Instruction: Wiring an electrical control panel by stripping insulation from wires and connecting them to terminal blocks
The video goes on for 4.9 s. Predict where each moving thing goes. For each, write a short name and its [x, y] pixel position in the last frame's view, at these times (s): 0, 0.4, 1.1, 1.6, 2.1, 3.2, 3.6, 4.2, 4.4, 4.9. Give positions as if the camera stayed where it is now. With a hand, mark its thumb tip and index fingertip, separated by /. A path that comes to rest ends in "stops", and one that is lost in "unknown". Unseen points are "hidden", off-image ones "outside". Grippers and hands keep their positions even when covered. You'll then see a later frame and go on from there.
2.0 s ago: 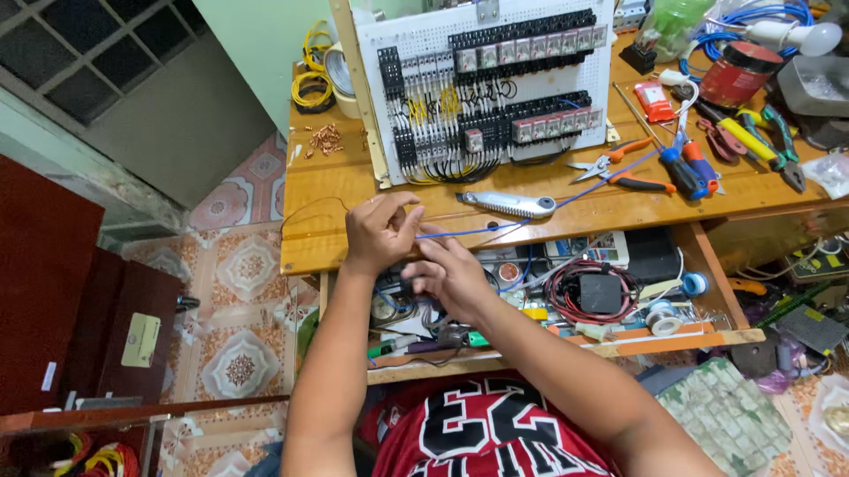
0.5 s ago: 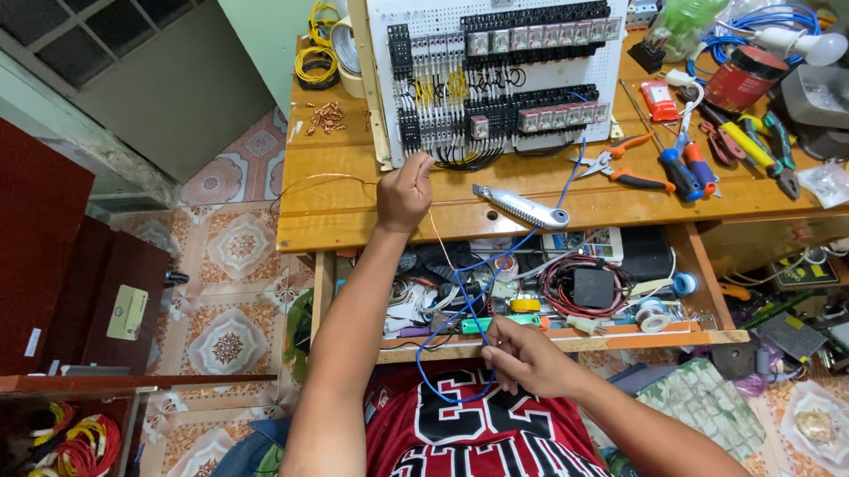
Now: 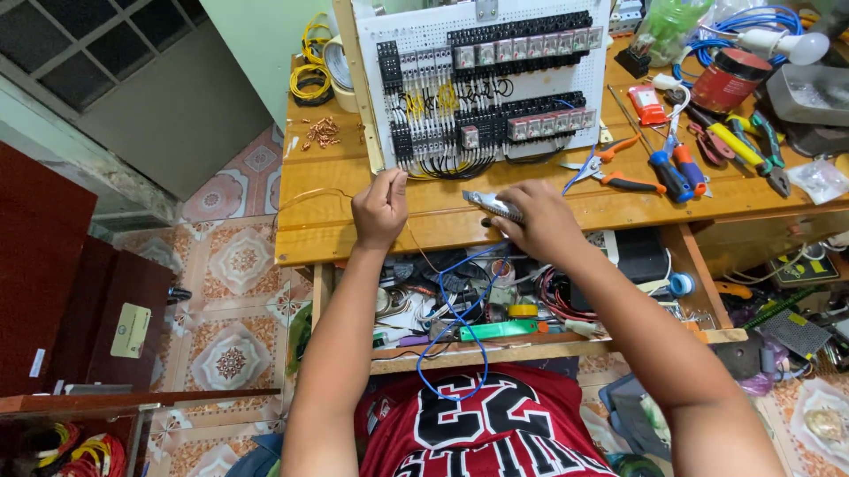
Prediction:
blue wire with stripped copper end: [440, 274] [436, 271] [427, 271] [425, 278] [429, 268] [450, 223] [445, 218] [439, 212] [435, 214] [428, 218]
silver utility knife: [501, 208] [487, 212] [500, 197] [464, 199] [472, 189] [472, 189] [472, 189] [472, 189] [472, 189] [456, 196]
left hand: [401, 174]/[404, 179] [392, 178]/[396, 182] [375, 177]/[381, 181] [386, 181]/[390, 188] [375, 177]/[381, 180] [446, 228]/[434, 222] [434, 224]/[433, 219] [417, 220]/[415, 219] stops
right hand: [498, 223]/[499, 198] [480, 239]/[482, 217] [512, 214]/[502, 186] [487, 200]/[474, 194] [483, 240]/[488, 234] [515, 217]/[517, 216] [511, 219]/[509, 217] [532, 203]/[527, 199] [533, 202]/[533, 200] [459, 203]/[451, 183]

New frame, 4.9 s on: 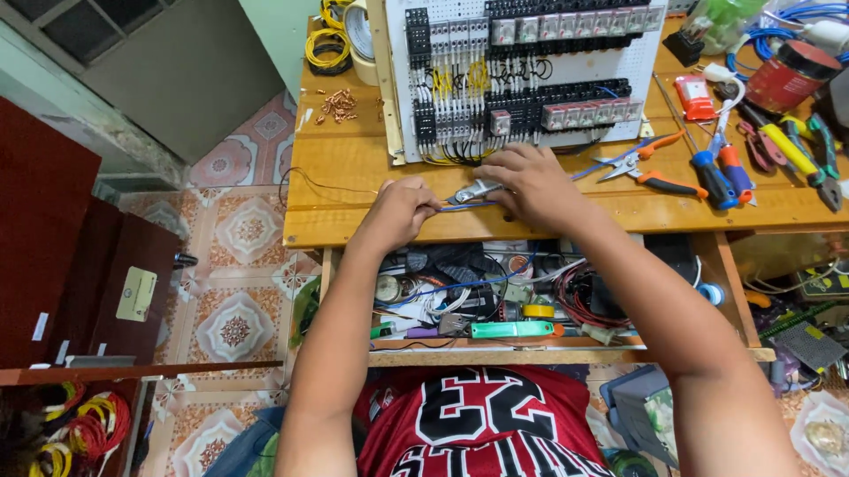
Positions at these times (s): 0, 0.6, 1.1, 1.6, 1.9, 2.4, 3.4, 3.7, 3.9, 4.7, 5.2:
silver utility knife: [483, 187] [473, 189] [475, 200] [477, 207] [472, 212] [479, 209] [464, 200] [463, 202] [457, 202] hidden hidden
right hand: [486, 195]/[479, 173] [483, 204]/[468, 178] [474, 210]/[479, 198] [489, 213]/[491, 207] [486, 216]/[483, 215] [489, 216]/[489, 211] [465, 206]/[471, 197] [464, 209]/[461, 200] [459, 209]/[456, 198] stops

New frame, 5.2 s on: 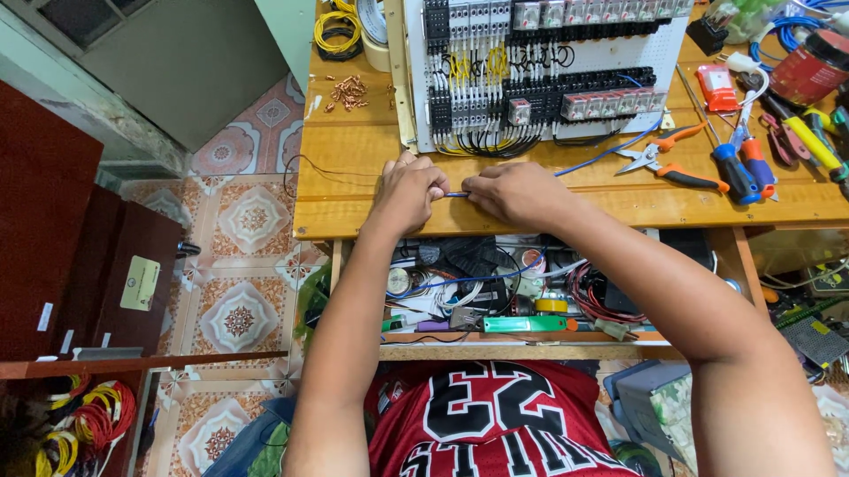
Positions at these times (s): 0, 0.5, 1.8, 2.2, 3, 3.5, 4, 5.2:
silver utility knife: hidden hidden hidden hidden [554, 194] [556, 198] [555, 201] [586, 202]
right hand: [471, 199]/[473, 193] [472, 200]/[471, 193] [462, 203]/[471, 197] [462, 202]/[468, 200] [475, 200]/[480, 204] [476, 202]/[472, 203] [475, 203]/[470, 202] [496, 199]/[495, 197]

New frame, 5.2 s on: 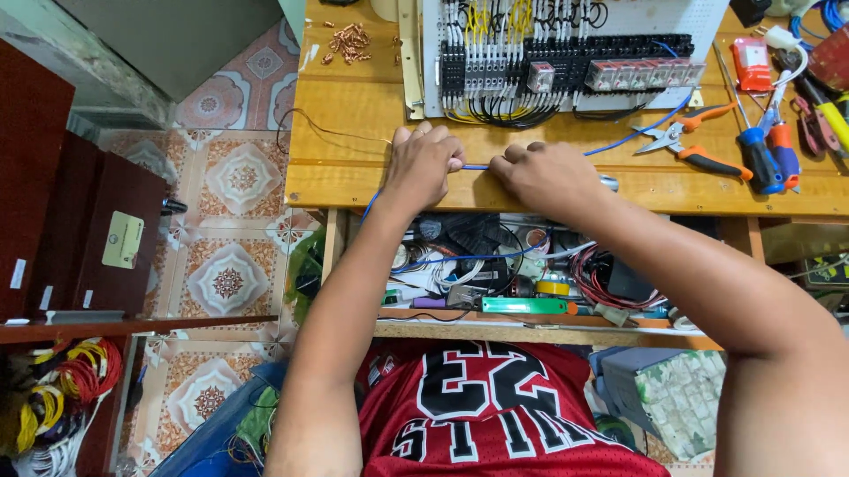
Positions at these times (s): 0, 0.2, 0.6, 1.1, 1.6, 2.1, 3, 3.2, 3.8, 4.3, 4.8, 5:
blue wire with stripped copper end: [470, 167] [473, 166] [475, 162] [478, 176] [473, 178] [491, 176] [462, 203] [459, 201] [442, 182] [457, 160] [467, 164] [465, 163]
silver utility knife: [605, 183] [515, 163] [537, 155] [556, 192] [504, 147] [518, 146] stops
left hand: [459, 162]/[455, 166] [460, 160]/[454, 163] [459, 163]/[455, 159] [468, 181]/[465, 178] [477, 187]/[469, 180] [484, 169]/[488, 161] [470, 144]/[464, 149] [468, 147]/[460, 150] [440, 154]/[435, 155] [439, 163]/[440, 158] stops
right hand: [508, 173]/[507, 171] [520, 171]/[526, 165] [536, 143]/[529, 130] [484, 149]/[485, 130] [472, 146]/[474, 136] [471, 186]/[460, 176] [486, 219]/[482, 213] [505, 195]/[502, 175] [504, 179]/[505, 173] [512, 166]/[513, 162] [515, 174]/[515, 162] [518, 169]/[518, 160]

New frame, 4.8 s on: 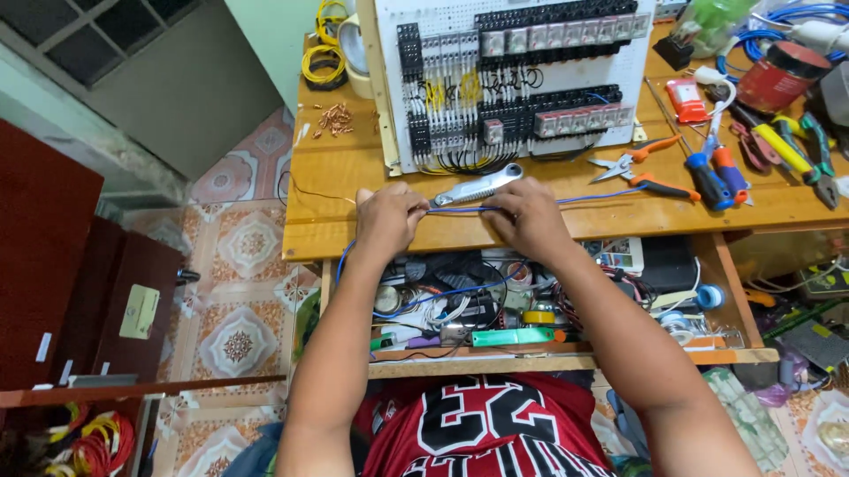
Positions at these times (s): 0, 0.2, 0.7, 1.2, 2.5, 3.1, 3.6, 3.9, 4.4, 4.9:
blue wire with stripped copper end: [443, 211] [442, 210] [440, 212] [431, 211] stops
silver utility knife: [479, 187] [479, 187] [468, 191] [450, 192] [500, 233] [494, 234] [495, 236] [496, 236] [497, 238] [502, 238]
left hand: [422, 213]/[426, 210] [417, 213]/[421, 213] [410, 212]/[422, 217] [414, 211]/[416, 217] [408, 219]/[414, 217] [405, 219]/[413, 216] [409, 213]/[415, 216] [412, 209]/[416, 216] stops
right hand: [487, 215]/[486, 205] [490, 211]/[488, 203] [477, 199]/[477, 189] [458, 199]/[449, 182] [437, 209]/[432, 207] [435, 213]/[436, 212] [430, 211]/[447, 212] [445, 209]/[454, 211] [442, 212]/[442, 213] [448, 213]/[446, 212]

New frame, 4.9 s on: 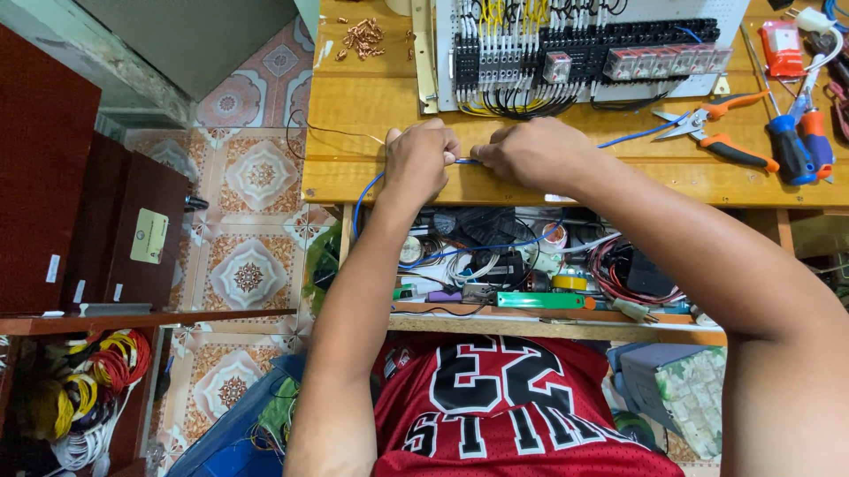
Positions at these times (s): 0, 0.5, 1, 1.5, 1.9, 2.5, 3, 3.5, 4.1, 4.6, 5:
blue wire with stripped copper end: [462, 160] [463, 161] [465, 162] [466, 161] [470, 161] [487, 161] [488, 163] [493, 163] [503, 159] [488, 138] [496, 156]
silver utility knife: [553, 197] hidden hidden hidden hidden [613, 178] [615, 180] [623, 185] [575, 156] [668, 171] [625, 171]
left hand: [450, 156]/[452, 163] [449, 156]/[453, 163] [451, 156]/[453, 162] [449, 156]/[452, 162] [453, 159]/[457, 161] [485, 157]/[481, 163] [483, 157]/[479, 163] [484, 158]/[480, 165] [484, 154]/[482, 161] [479, 134]/[477, 137] [492, 134]/[498, 139]
right hand: [491, 163]/[487, 161] [493, 163]/[492, 163] [499, 166]/[496, 166] [507, 169]/[501, 165] [513, 169]/[512, 169] [514, 177]/[505, 171] [516, 182]/[505, 168] [522, 183]/[513, 166] [576, 168]/[571, 162] [552, 178]/[550, 158] [492, 176]/[487, 141]

